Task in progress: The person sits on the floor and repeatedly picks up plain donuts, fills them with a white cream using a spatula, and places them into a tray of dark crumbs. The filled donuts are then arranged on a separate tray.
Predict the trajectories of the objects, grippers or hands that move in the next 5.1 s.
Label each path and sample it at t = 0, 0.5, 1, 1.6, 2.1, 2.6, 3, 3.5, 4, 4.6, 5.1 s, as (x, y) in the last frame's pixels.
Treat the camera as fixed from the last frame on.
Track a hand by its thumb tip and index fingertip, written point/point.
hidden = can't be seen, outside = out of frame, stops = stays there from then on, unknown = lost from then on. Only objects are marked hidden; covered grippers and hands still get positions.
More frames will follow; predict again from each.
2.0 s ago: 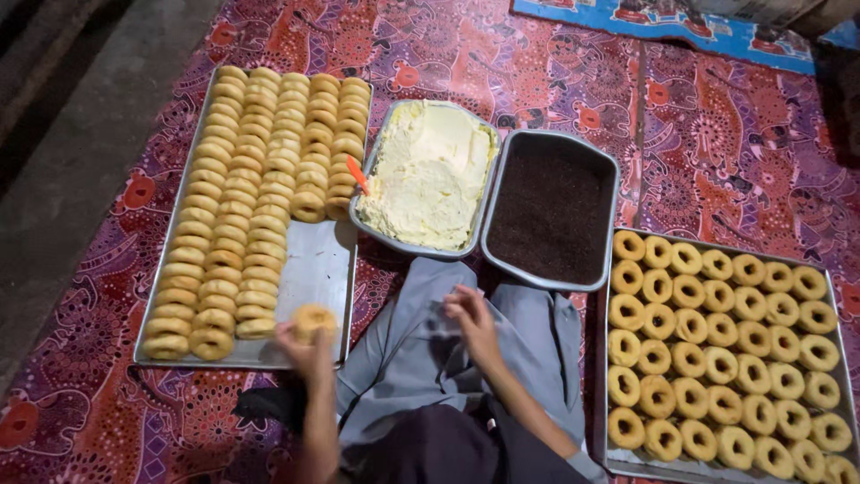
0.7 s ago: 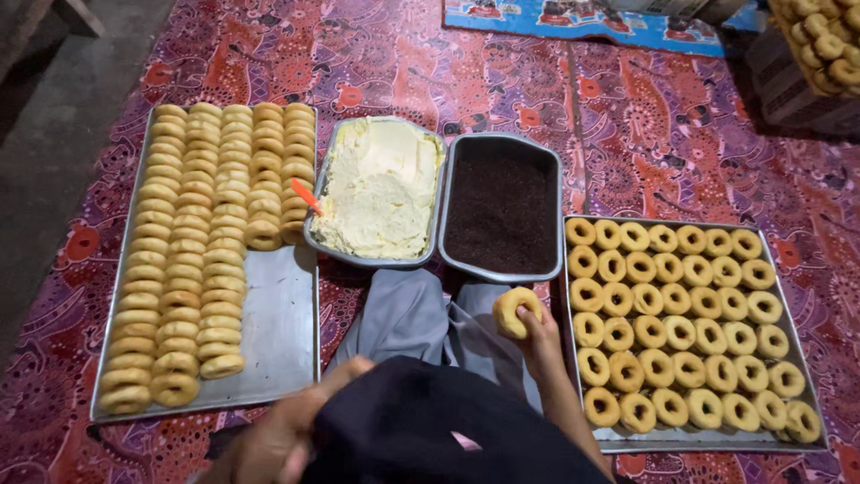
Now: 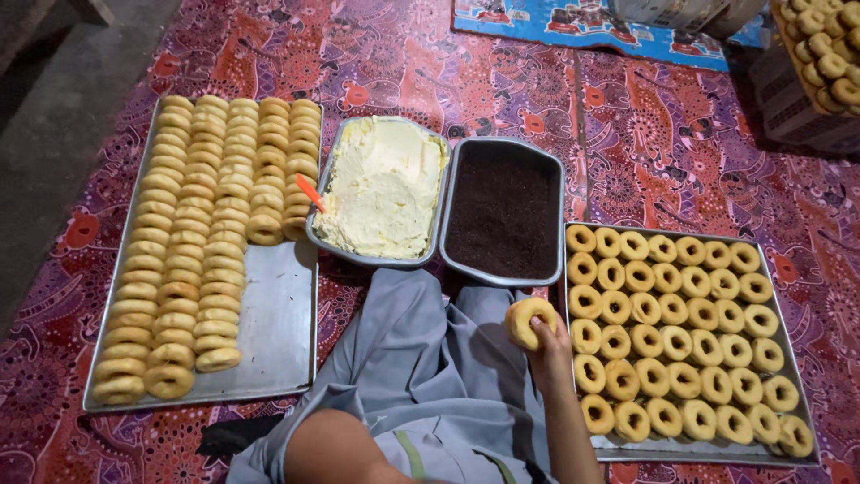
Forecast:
golden ring donut: (533, 321) (535, 320) (490, 288) (364, 301) (323, 270) (344, 251) (326, 266) (338, 274) (411, 242) (477, 233) (528, 235)
golden ring donut: (519, 325) (520, 324) (465, 295) (364, 319) (336, 297) (344, 288) (332, 300) (344, 297) (379, 276) (442, 263) (492, 220)
left hand: outside outside/(453, 483) (424, 287)/(450, 287) (353, 306)/(373, 299) (322, 295)/(344, 282) (332, 294)/(348, 278) (317, 296)/(333, 281) (331, 297)/(348, 284) (369, 288)/(377, 267) (424, 268)/(437, 263) (478, 233)/(480, 232)
right hand: (536, 319)/(533, 305) (537, 317)/(536, 300) (493, 286)/(492, 269) (378, 331)/(368, 306) (354, 289)/(343, 277) (359, 288)/(350, 271) (349, 289)/(339, 273) (349, 289)/(348, 270) (409, 270)/(406, 247) (479, 254)/(479, 241) (533, 251)/(531, 239)

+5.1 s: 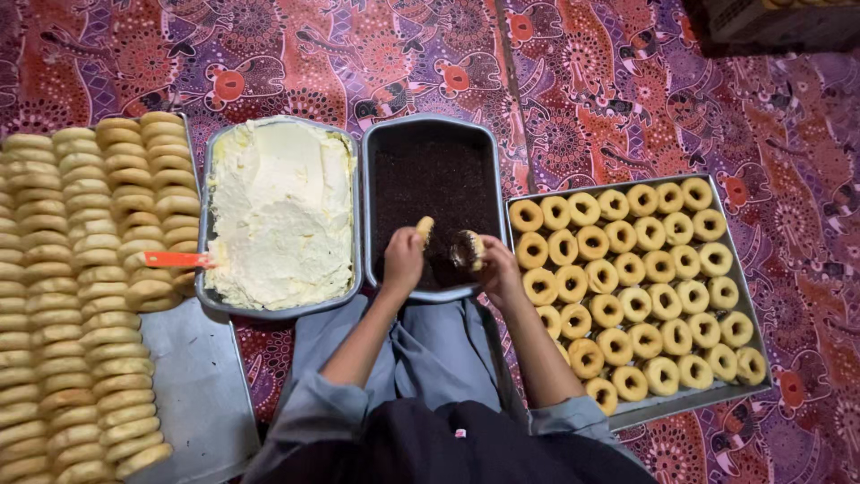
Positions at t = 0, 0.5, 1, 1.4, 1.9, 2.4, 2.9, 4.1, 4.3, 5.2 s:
golden ring donut: (468, 250) (465, 231) (551, 228) stops
golden ring donut: (425, 233) (457, 243) (545, 239) stops
golden ring donut: (144, 460) (144, 460) (144, 460) (136, 445) (331, 348) (275, 288) (270, 291) (315, 309) (440, 257) (450, 239)
golden ring donut: (136, 445) (136, 445) (136, 445) (131, 429) (316, 370) (280, 352) (276, 340) (316, 318) (383, 274) (445, 253)
left hand: (416, 237)/(418, 235) (435, 240)/(447, 236) (183, 401)/(140, 425) (155, 411)/(115, 439) (284, 358)/(290, 349) (248, 355)/(270, 336) (250, 345)/(272, 323) (303, 310)/(322, 293) (374, 271)/(382, 265) (425, 250)/(433, 245)
right hand: (479, 250)/(475, 236) (475, 240)/(482, 225) (553, 224)/(554, 229) (517, 266)/(530, 258) (327, 342)/(326, 322) (289, 312)/(283, 303) (277, 315)/(268, 305) (350, 322)/(336, 311) (435, 264)/(435, 256) (465, 249)/(469, 236)

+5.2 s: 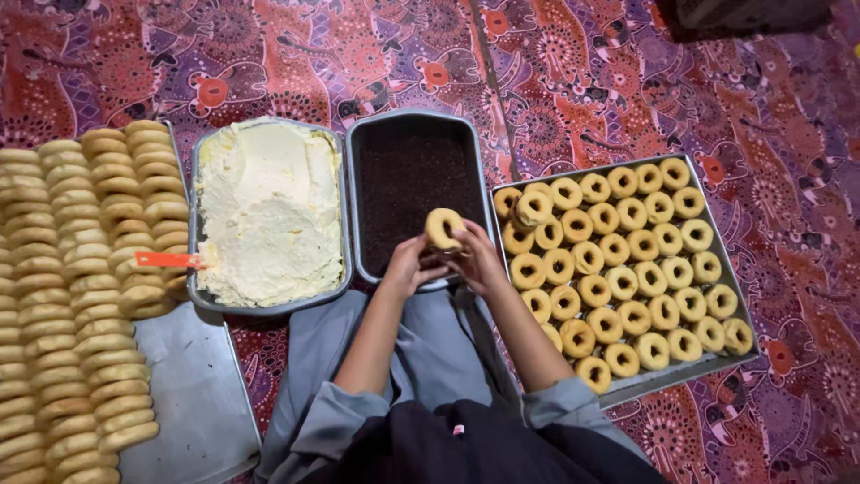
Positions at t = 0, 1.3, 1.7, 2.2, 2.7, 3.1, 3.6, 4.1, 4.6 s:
golden ring donut: (445, 227) (545, 252) stops
golden ring donut: (441, 241) (536, 263) stops
golden ring donut: (130, 434) (215, 381) (305, 342) (263, 300) (257, 318) (248, 345) (296, 314) (455, 235) (428, 232)
golden ring donut: (126, 419) (198, 405) (310, 359) (275, 352) (266, 342) (266, 346) (290, 326) (418, 233) (421, 244)
left hand: (421, 241)/(428, 236) (231, 383)/(191, 399) (283, 351)/(288, 343) (244, 357)/(272, 334) (238, 351)/(262, 324) (239, 348)/(265, 320) (269, 327)/(292, 302) (417, 244)/(410, 235) (406, 237)/(422, 228)
right hand: (460, 236)/(462, 224) (353, 324)/(351, 307) (320, 342)/(316, 313) (273, 319)/(267, 307) (277, 328)/(265, 316) (277, 347)/(260, 335) (322, 330)/(304, 313) (459, 234)/(455, 227) (440, 248)/(438, 233)

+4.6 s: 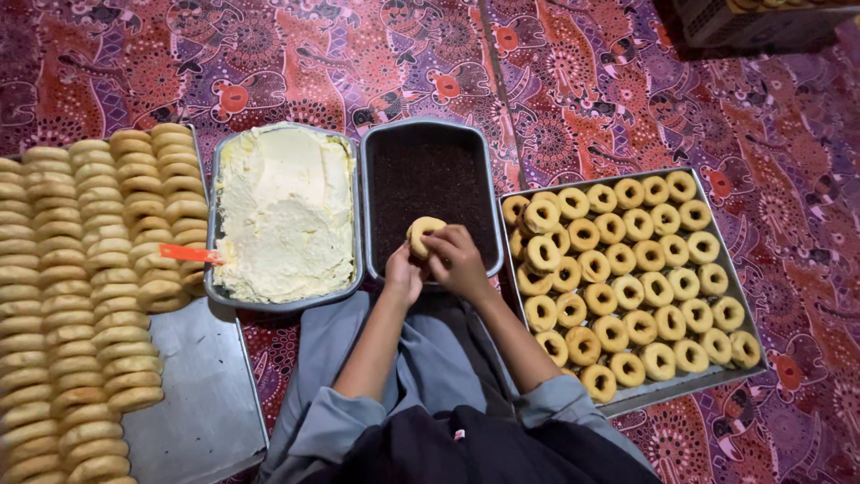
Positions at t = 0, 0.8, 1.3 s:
golden ring donut: (429, 235) (557, 295) (553, 298)
golden ring donut: (422, 247) (549, 305) (545, 309)
left hand: (408, 241)/(423, 232) (174, 387)/(133, 410) (147, 394)/(90, 412)
right hand: (440, 251)/(438, 236) (561, 288)/(572, 285) (509, 288)/(520, 273)

